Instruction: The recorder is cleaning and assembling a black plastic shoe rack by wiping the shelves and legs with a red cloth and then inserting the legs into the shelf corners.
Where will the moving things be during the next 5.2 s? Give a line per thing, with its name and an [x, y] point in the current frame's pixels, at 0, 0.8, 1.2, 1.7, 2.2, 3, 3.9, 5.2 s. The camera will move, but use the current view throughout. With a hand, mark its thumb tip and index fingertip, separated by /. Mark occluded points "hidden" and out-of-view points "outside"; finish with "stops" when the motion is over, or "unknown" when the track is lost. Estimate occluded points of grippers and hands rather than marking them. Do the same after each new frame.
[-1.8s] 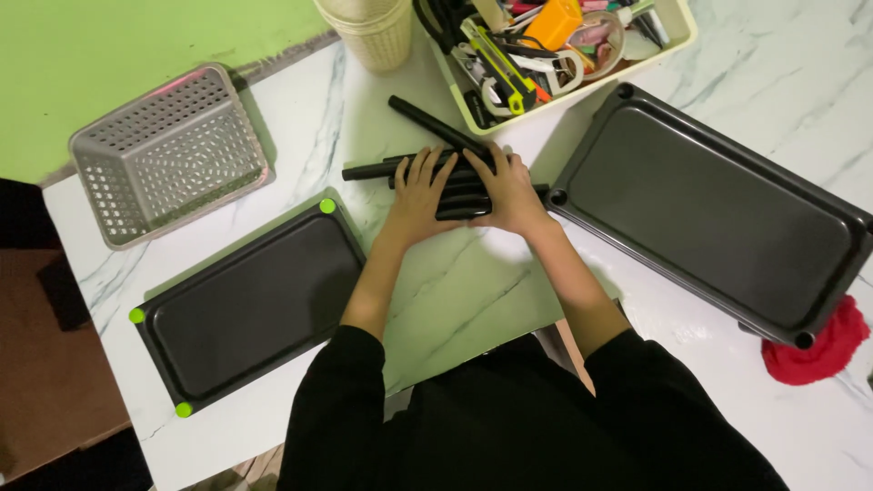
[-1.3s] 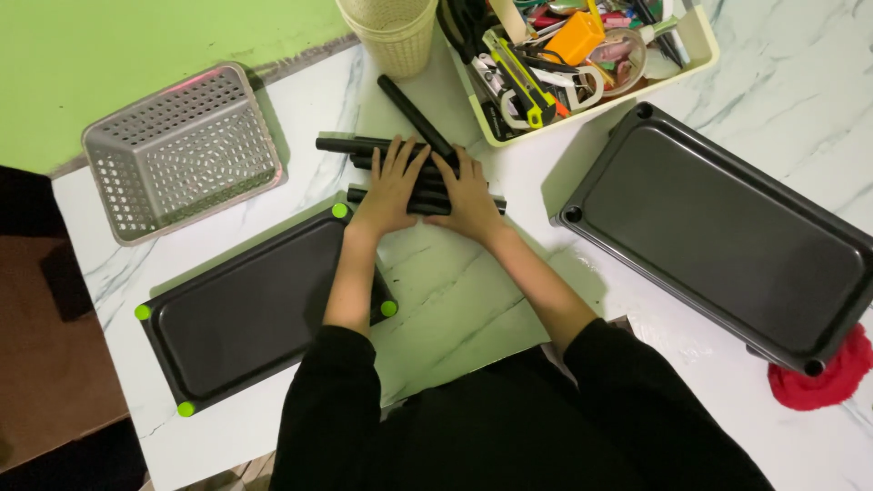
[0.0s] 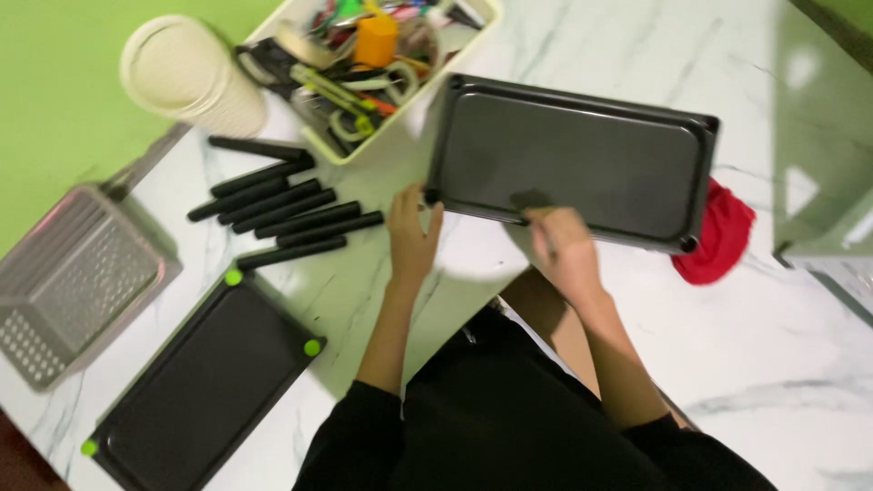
black plastic shelf tray: [573, 164] [570, 164] [571, 163] [574, 168] [575, 177] [356, 304] [159, 447] [279, 345]
left hand: [439, 205]/[423, 180] [439, 182]/[428, 170] [436, 181]/[425, 167] [434, 180]/[426, 166] [431, 178]/[427, 160] [255, 360]/[239, 345] outside [482, 284]/[489, 266]
right hand: [538, 229]/[532, 213] [693, 222]/[713, 209] [692, 222]/[711, 209] [696, 221]/[714, 204] [696, 229]/[717, 210] [501, 252]/[510, 226] [313, 308]/[298, 274] [525, 282]/[523, 249]

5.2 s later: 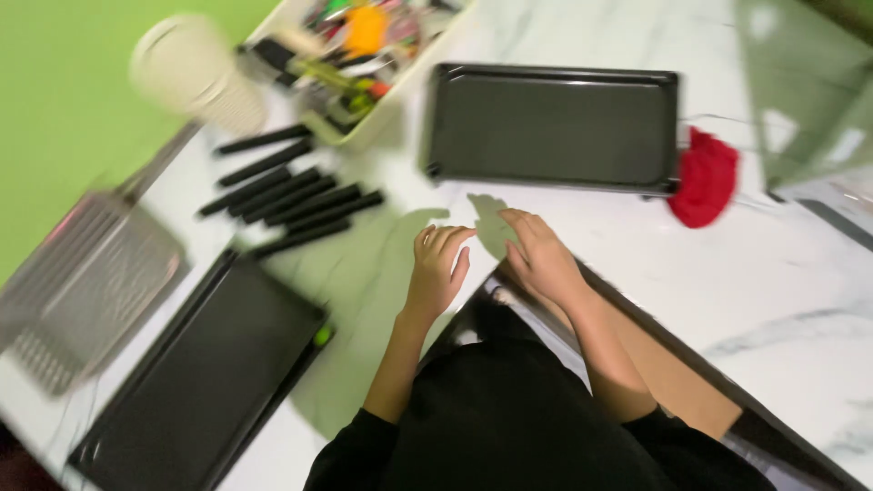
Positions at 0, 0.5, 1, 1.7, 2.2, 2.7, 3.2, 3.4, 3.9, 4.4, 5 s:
black plastic shelf tray: [554, 128] [554, 128] [554, 128] [550, 153] [542, 151] [531, 152] [538, 147] [546, 148] [540, 141] [540, 142] [550, 138]
red cloth: [704, 177] [698, 177] [689, 154] [439, 138] [425, 101] [501, 109] [457, 114] [454, 119] [500, 159] [573, 136] [557, 106]
left hand: [468, 251]/[472, 232] [591, 215]/[603, 201] [536, 172]/[545, 156] [390, 159]/[413, 158] [424, 145]/[417, 144] [424, 148]/[413, 137] [451, 144]/[417, 125] [461, 141]/[423, 116] [457, 140]/[430, 122] [483, 143]/[459, 117] [549, 198]/[527, 125]
right hand: [508, 245]/[503, 213] [676, 216]/[712, 166] [698, 171]/[729, 146] [441, 167]/[421, 141] [425, 106]/[420, 81] [508, 120]/[503, 88] [450, 133]/[445, 106] [444, 143]/[439, 115] [512, 191]/[506, 168] [569, 166]/[573, 130] [566, 129]/[568, 95]

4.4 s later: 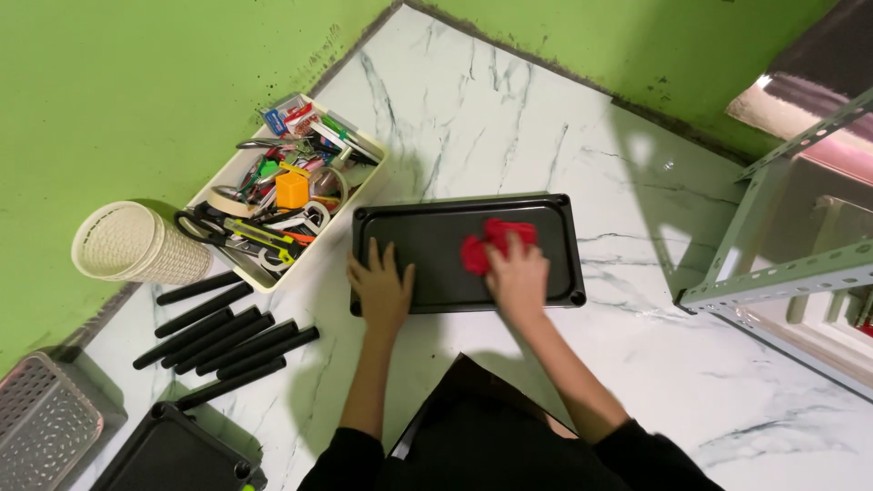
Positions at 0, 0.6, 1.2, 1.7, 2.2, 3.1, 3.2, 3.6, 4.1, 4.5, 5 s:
red cloth: [496, 245] [479, 222] [537, 266] [442, 285] [366, 353] [353, 367] stops
black plastic leg tube: [269, 352] [269, 352] [269, 352] [269, 352] [269, 352] [254, 352] [249, 356] [264, 361] [371, 291] [369, 299] [345, 302]
left hand: [408, 264]/[384, 242] [473, 311]/[444, 246] [470, 312]/[438, 248] [448, 290]/[433, 244] [336, 348]/[336, 338] [269, 415]/[258, 395] [265, 417]/[253, 395] [270, 390]/[235, 365] [364, 315]/[327, 280] [383, 327]/[350, 289] [381, 327]/[352, 290]
right hand: [492, 276]/[489, 246] [485, 243]/[481, 215] [536, 289]/[547, 265] [444, 313]/[446, 280] [374, 383]/[354, 361] [298, 348]/[290, 332] [287, 354]/[278, 338] [282, 364]/[272, 345] [352, 293]/[362, 282] [343, 286]/[359, 293] [314, 310]/[334, 314]

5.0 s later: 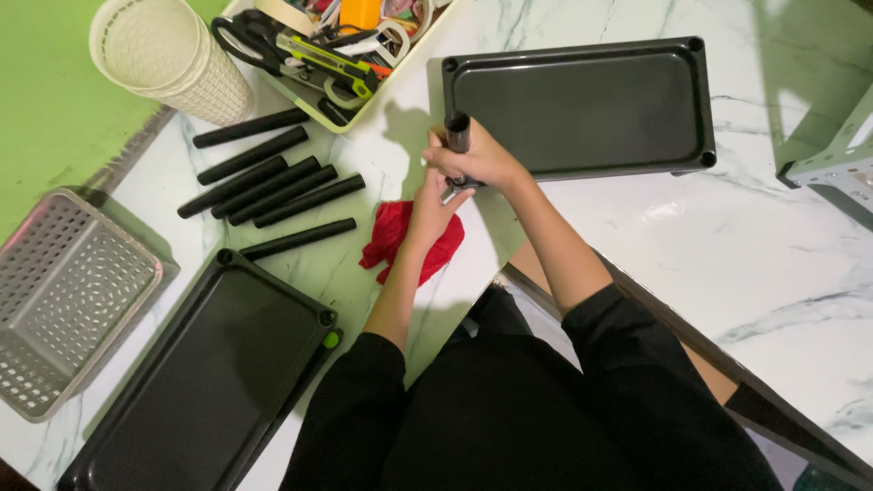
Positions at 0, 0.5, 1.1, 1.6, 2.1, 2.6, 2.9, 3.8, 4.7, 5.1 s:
black plastic shelf tray: [578, 110] [582, 106] [591, 120] [584, 106] [601, 125] [594, 120] [593, 119] [593, 123] [593, 132] [593, 131]
black plastic leg tube: [458, 147] [466, 137] [471, 154] [473, 148] [475, 148] [473, 133] [475, 138] [474, 137] [471, 143] [466, 130]
left hand: [470, 189]/[440, 145] [469, 189]/[461, 174] [461, 189]/[459, 180] [473, 189]/[466, 179] [461, 190]/[462, 174] [479, 182]/[471, 169] [477, 184]/[467, 170] [468, 183]/[461, 159] [463, 190]/[460, 167] [468, 184]/[466, 179]
right hand: [424, 153]/[446, 161] [433, 152]/[457, 156] [454, 142]/[470, 154] [436, 164]/[464, 167] [458, 138]/[470, 150] [457, 165]/[468, 154] [445, 145]/[472, 153] [451, 158]/[471, 155] [451, 139]/[465, 152] [446, 161]/[470, 151]

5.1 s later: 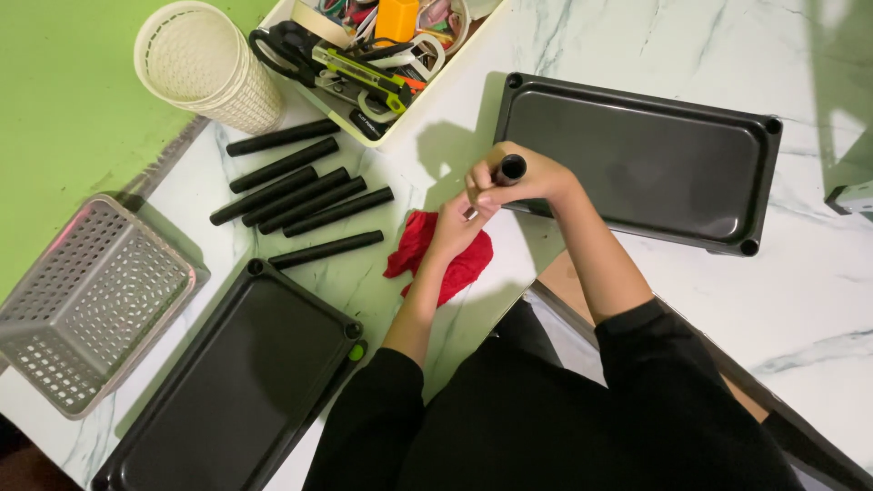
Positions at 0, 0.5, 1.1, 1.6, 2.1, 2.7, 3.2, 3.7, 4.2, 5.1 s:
black plastic shelf tray: [634, 162] [639, 162] [645, 171] [630, 179] [630, 179] [630, 179] [624, 183] [623, 187] [628, 190] [634, 183]
black plastic leg tube: [501, 179] [507, 178] [512, 180] [496, 208] stops
black plastic leg tube: [326, 250] [326, 250] [326, 250] [312, 247] [371, 212] [592, 51] [568, 44] [534, 61] [527, 71] [531, 65]
left hand: [494, 206]/[492, 199] [494, 207]/[490, 188] [499, 206]/[492, 185] [370, 231]/[371, 208] [392, 237]/[388, 218] [503, 122]/[479, 99] [520, 113]/[510, 77] [524, 113]/[511, 102] [522, 114]/[516, 98] [519, 112]/[513, 94]
right hand: [476, 201]/[502, 190] [482, 168]/[498, 183] [487, 165]/[500, 174] [482, 233]/[498, 214] [441, 267]/[434, 270] [566, 54]/[544, 50] [547, 29]/[546, 23] [512, 75]/[512, 68] [504, 79]/[500, 76] [508, 59]/[505, 58]

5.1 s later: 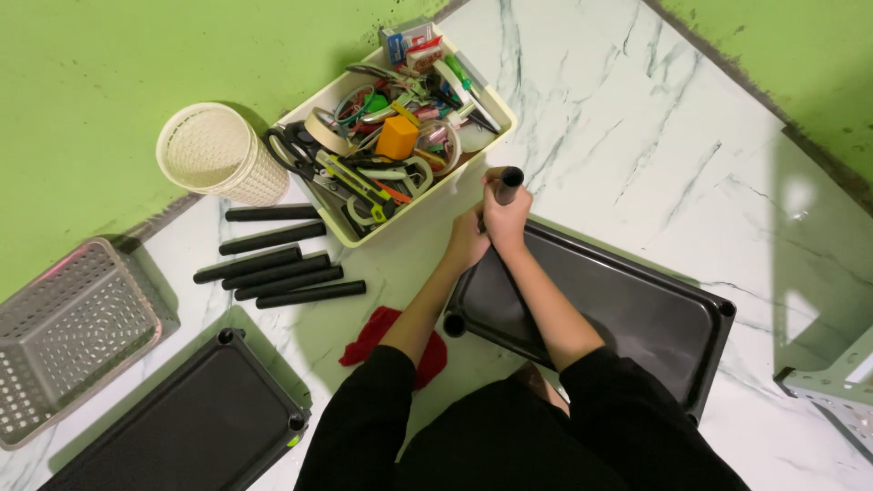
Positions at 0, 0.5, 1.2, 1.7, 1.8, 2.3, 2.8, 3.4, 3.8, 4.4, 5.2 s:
black plastic shelf tray: [595, 312] [595, 312] [594, 305] [595, 317] [590, 315] [578, 307] [578, 307] [578, 307] [578, 307] [578, 307] [606, 291]
black plastic leg tube: [503, 192] [498, 198] [498, 193] [500, 198] [498, 199] [477, 186] stops
black plastic leg tube: [289, 282] [289, 282] [289, 282] [289, 282] [289, 282] [289, 282] [279, 295] [302, 332] [299, 423] [709, 481] [853, 441]
left hand: [497, 224]/[494, 207] [503, 224]/[491, 197] [496, 221]/[491, 208] [496, 227]/[493, 209] [494, 227]/[492, 208] [444, 251]/[440, 233] [329, 308]/[321, 278] [330, 330]/[328, 309] [357, 421]/[358, 405] [636, 464]/[654, 439] [740, 418]/[756, 391]
right hand: [486, 182]/[483, 181] [475, 216]/[472, 215] [480, 190]/[476, 193] [484, 192]/[481, 189] [482, 195]/[484, 190] [470, 313]/[472, 301] [442, 365]/[453, 362] [382, 417]/[384, 403] [373, 447]/[378, 411] [813, 485]/[785, 443] [822, 400]/[829, 427]

